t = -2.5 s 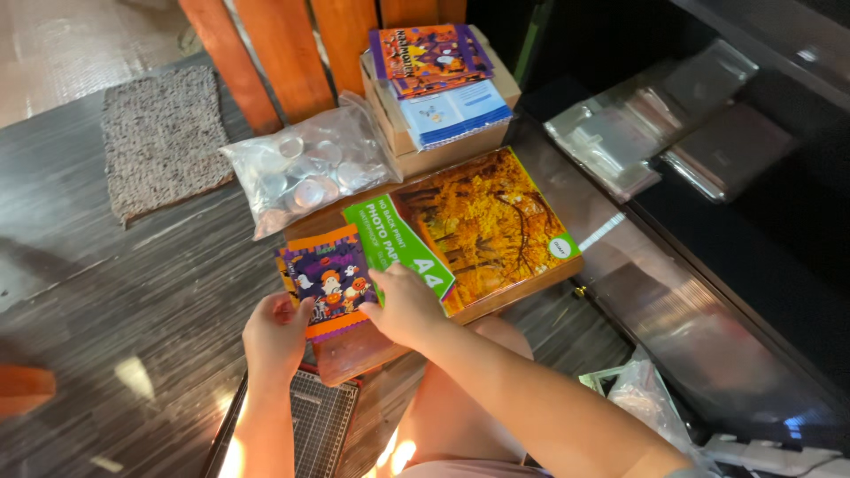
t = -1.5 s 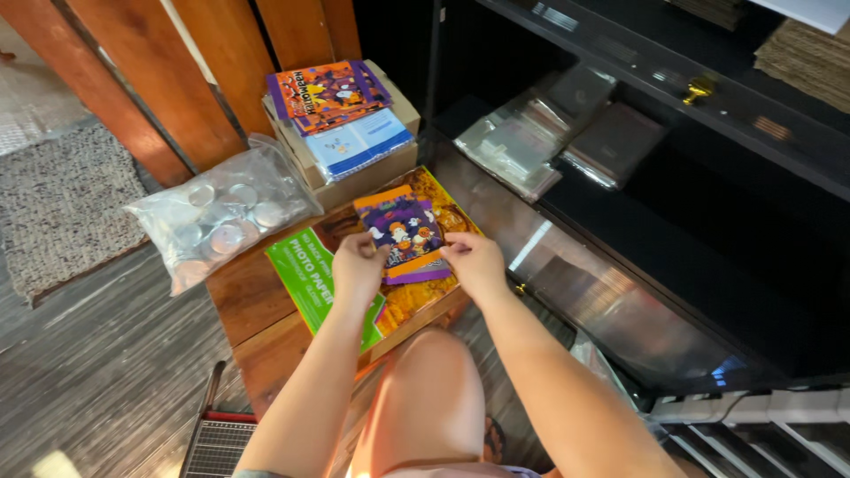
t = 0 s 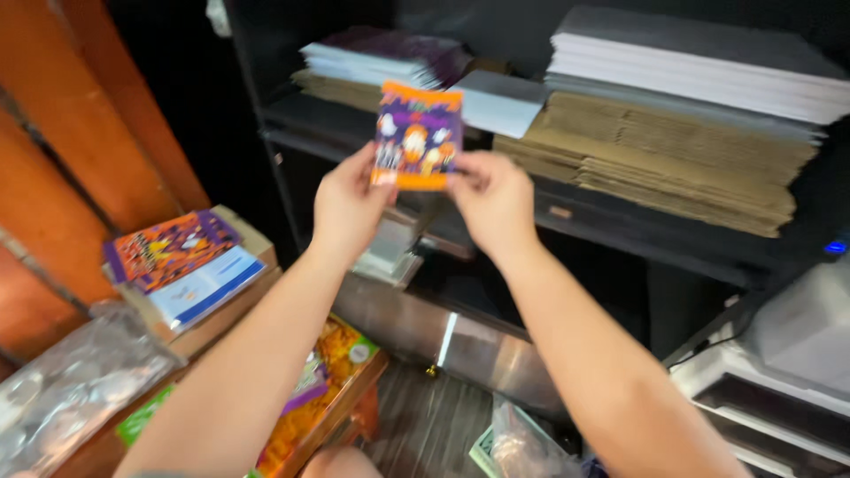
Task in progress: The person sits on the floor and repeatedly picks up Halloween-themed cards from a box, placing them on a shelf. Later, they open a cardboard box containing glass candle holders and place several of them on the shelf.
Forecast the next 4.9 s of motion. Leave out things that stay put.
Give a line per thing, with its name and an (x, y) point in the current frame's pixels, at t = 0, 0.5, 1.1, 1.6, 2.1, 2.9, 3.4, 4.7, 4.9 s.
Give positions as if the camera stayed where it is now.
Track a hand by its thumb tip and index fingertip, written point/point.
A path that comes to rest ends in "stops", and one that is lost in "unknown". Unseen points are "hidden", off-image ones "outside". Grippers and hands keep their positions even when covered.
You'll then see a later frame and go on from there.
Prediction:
purple ghost card with orange edges: (417, 137) (484, 82) (489, 96) (490, 98) (492, 109) stops
purple Trick or Treat lettering card: hidden hidden hidden hidden (294, 374) (280, 372) (285, 375) (371, 224) (436, 120)
left hand: (394, 187)/(375, 146) (452, 102)/(448, 74) (457, 107)/(454, 90) (454, 112)/(448, 95) (313, 290)/(305, 273) (289, 427)/(268, 392) (282, 428)/(265, 396) (354, 289)/(349, 245) (413, 183)/(397, 148)
right hand: (448, 177)/(453, 161) (492, 118)/(502, 97) (495, 120)/(506, 109) (502, 121)/(507, 113) (385, 241)/(383, 233) (315, 408)/(311, 373) (320, 413)/(315, 376) (400, 276)/(405, 241) (448, 178)/(465, 146)

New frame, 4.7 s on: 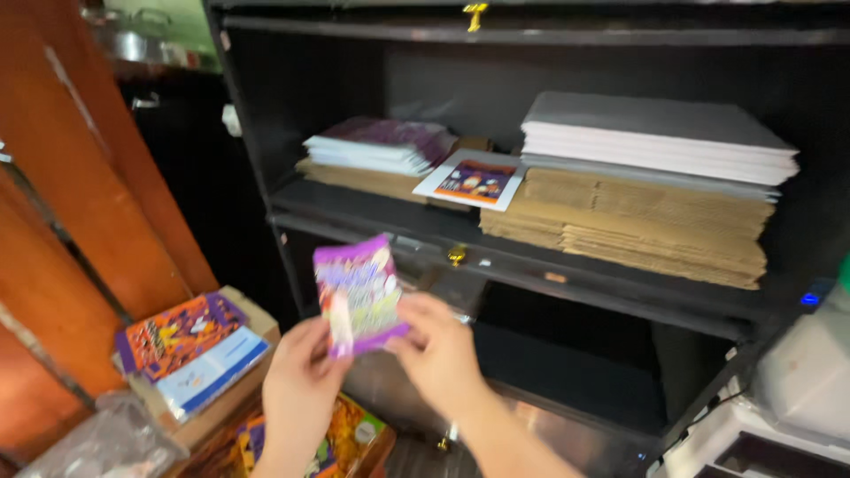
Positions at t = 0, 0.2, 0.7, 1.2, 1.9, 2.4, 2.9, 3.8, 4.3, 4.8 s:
purple Trick or Treat lettering card: (360, 296) (412, 203) (469, 139) (463, 164) (475, 187) stops
purple mummy and pumpkin card: hidden hidden hidden hidden hidden (288, 455) (287, 447) (284, 458) (285, 461) (332, 352)
left hand: (347, 358)/(342, 316) (397, 256)/(381, 227) (441, 170)/(435, 150) (442, 185)/(437, 175) (391, 253)/(391, 242) (249, 462)/(246, 449) outside outside outside (325, 414)/(311, 388)
right hand: (390, 342)/(393, 309) (428, 249)/(441, 221) (475, 168)/(490, 151) (473, 185)/(478, 179) (447, 228)/(444, 224) (363, 352)/(358, 348) outside/(326, 439) outside/(320, 455) outside/(321, 465) (369, 392)/(369, 369)

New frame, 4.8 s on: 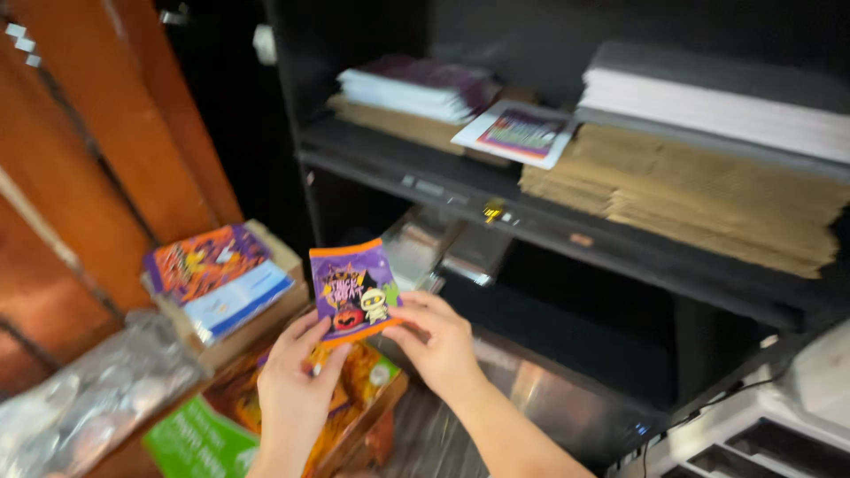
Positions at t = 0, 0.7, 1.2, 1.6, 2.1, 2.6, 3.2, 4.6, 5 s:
purple mummy and pumpkin card: (355, 289) (514, 111) (516, 124) (515, 130) (520, 141) stops
yellow-orange haunted house card: hidden hidden hidden hidden (307, 381) (307, 381) (301, 384) (326, 343) (422, 189)
left hand: (343, 348)/(330, 322) (489, 145)/(480, 124) (489, 138)/(485, 124) (483, 141)/(475, 128) (397, 246)/(398, 231) (237, 411)/(235, 400) (296, 442)/(280, 420) (317, 401)/(299, 371) (403, 248)/(387, 216)
right hand: (387, 332)/(389, 310) (525, 142)/(536, 134) (523, 148)/(529, 143) (527, 151)/(531, 148) (532, 174)/(533, 168) (362, 307)/(356, 303) (333, 422)/(332, 385) (365, 382)/(362, 359) (446, 239)/(460, 211)

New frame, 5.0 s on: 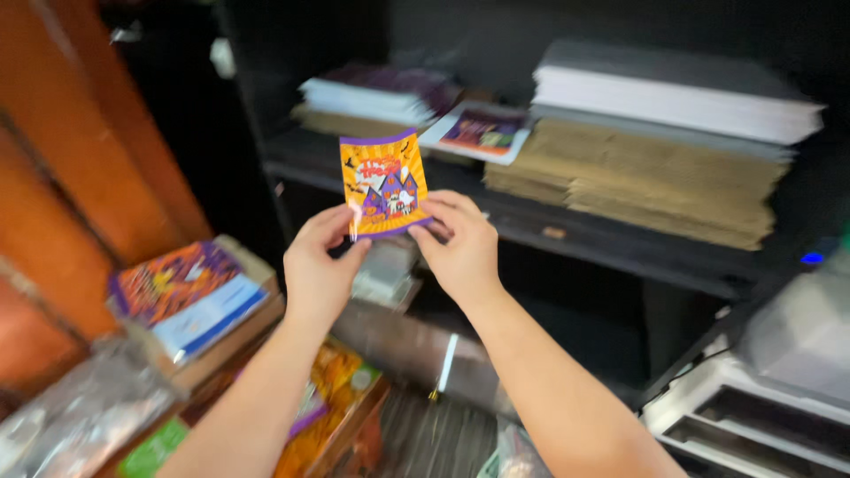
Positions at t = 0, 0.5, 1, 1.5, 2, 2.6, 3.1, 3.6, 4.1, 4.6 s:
yellow-orange haunted house card: (384, 183) (476, 91) (489, 103) (486, 122) (490, 121) (462, 160) stops
purple Trick or Treat lettering card: (308, 402) (308, 402) (308, 402) (308, 402) (308, 402) (308, 402) (273, 394) (276, 397) (283, 397) (304, 346)
left hand: (369, 241)/(352, 211) (448, 133)/(437, 106) (458, 128)/(452, 111) (455, 135)/(452, 129) (429, 148)/(424, 129) (247, 392)/(245, 379) (269, 452)/(253, 428) (281, 455)/(267, 430) (276, 455)/(262, 430) (303, 402)/(286, 383)
right hand: (411, 230)/(422, 203) (485, 123)/(497, 108) (497, 130)/(499, 123) (495, 144)/(494, 144) (497, 138)/(499, 126) (349, 311)/(346, 297) (319, 421)/(316, 387) (317, 426)/(315, 394) (318, 425)/(319, 395) (342, 377)/(343, 349)

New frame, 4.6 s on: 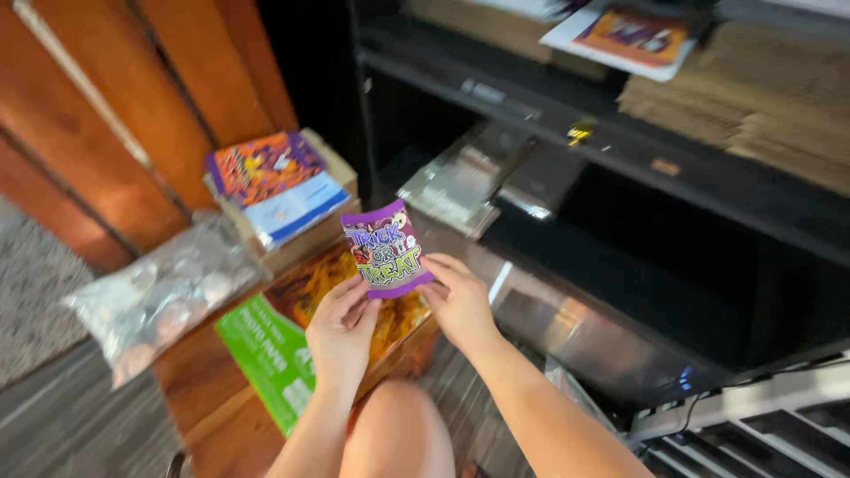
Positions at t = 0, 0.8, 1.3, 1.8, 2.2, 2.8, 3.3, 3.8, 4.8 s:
purple Trick or Treat lettering card: (386, 250) outside (652, 1) (640, 18) (636, 23) (630, 37) stops
orange Happy Halloween card: (259, 165) (259, 165) (259, 165) (259, 165) (259, 165) (259, 165) (259, 159) (283, 146) (358, 295)
orange spooky house cards with purple edges: hidden hidden hidden hidden hidden hidden (269, 171) (280, 149) (353, 331)
left hand: (377, 303)/(363, 283) (562, 23)/(561, 3) (593, 23)/(599, 11) (590, 37)/(599, 32) (584, 43)/(588, 36) (242, 163)/(218, 143) (282, 198)/(238, 156) (256, 177)/(264, 156) (340, 327)/(335, 297)
right hand: (415, 287)/(419, 261) (624, 32)/outside (650, 31)/(675, 10) (652, 45)/(659, 34) (642, 57)/(640, 57) (540, 78)/(540, 85) (389, 232)/(389, 232) (411, 268)/(409, 262) (392, 316)/(396, 294)

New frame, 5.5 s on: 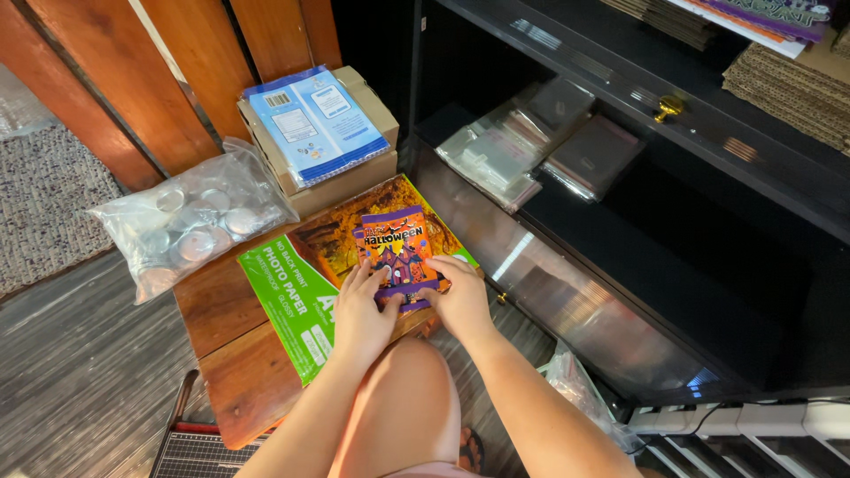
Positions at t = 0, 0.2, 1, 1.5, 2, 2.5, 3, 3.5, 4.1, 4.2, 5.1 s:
orange Happy Halloween card: (397, 254) (396, 256) (542, 113) outside outside outside outside outside outside outside hidden
orange spooky house cards with purple edges: (409, 301) (409, 301) (409, 301) (409, 301) (409, 301) (409, 301) (409, 301) (409, 301) (409, 301) (409, 301) (398, 274)
left hand: (399, 296)/(385, 269) (392, 284)/(382, 261) (482, 186)/(473, 147) outside outside outside outside outside (432, 155)/(432, 130) (392, 188)/(391, 168) (387, 311)/(377, 290)
right hand: (418, 292)/(425, 261) (418, 293)/(423, 260) (540, 191)/(574, 151) outside outside (779, 11)/(777, 2) (768, 12)/(765, 6) (772, 13)/(772, 1) (594, 110)/(591, 99) (532, 146)/(533, 138) (421, 319)/(424, 283)

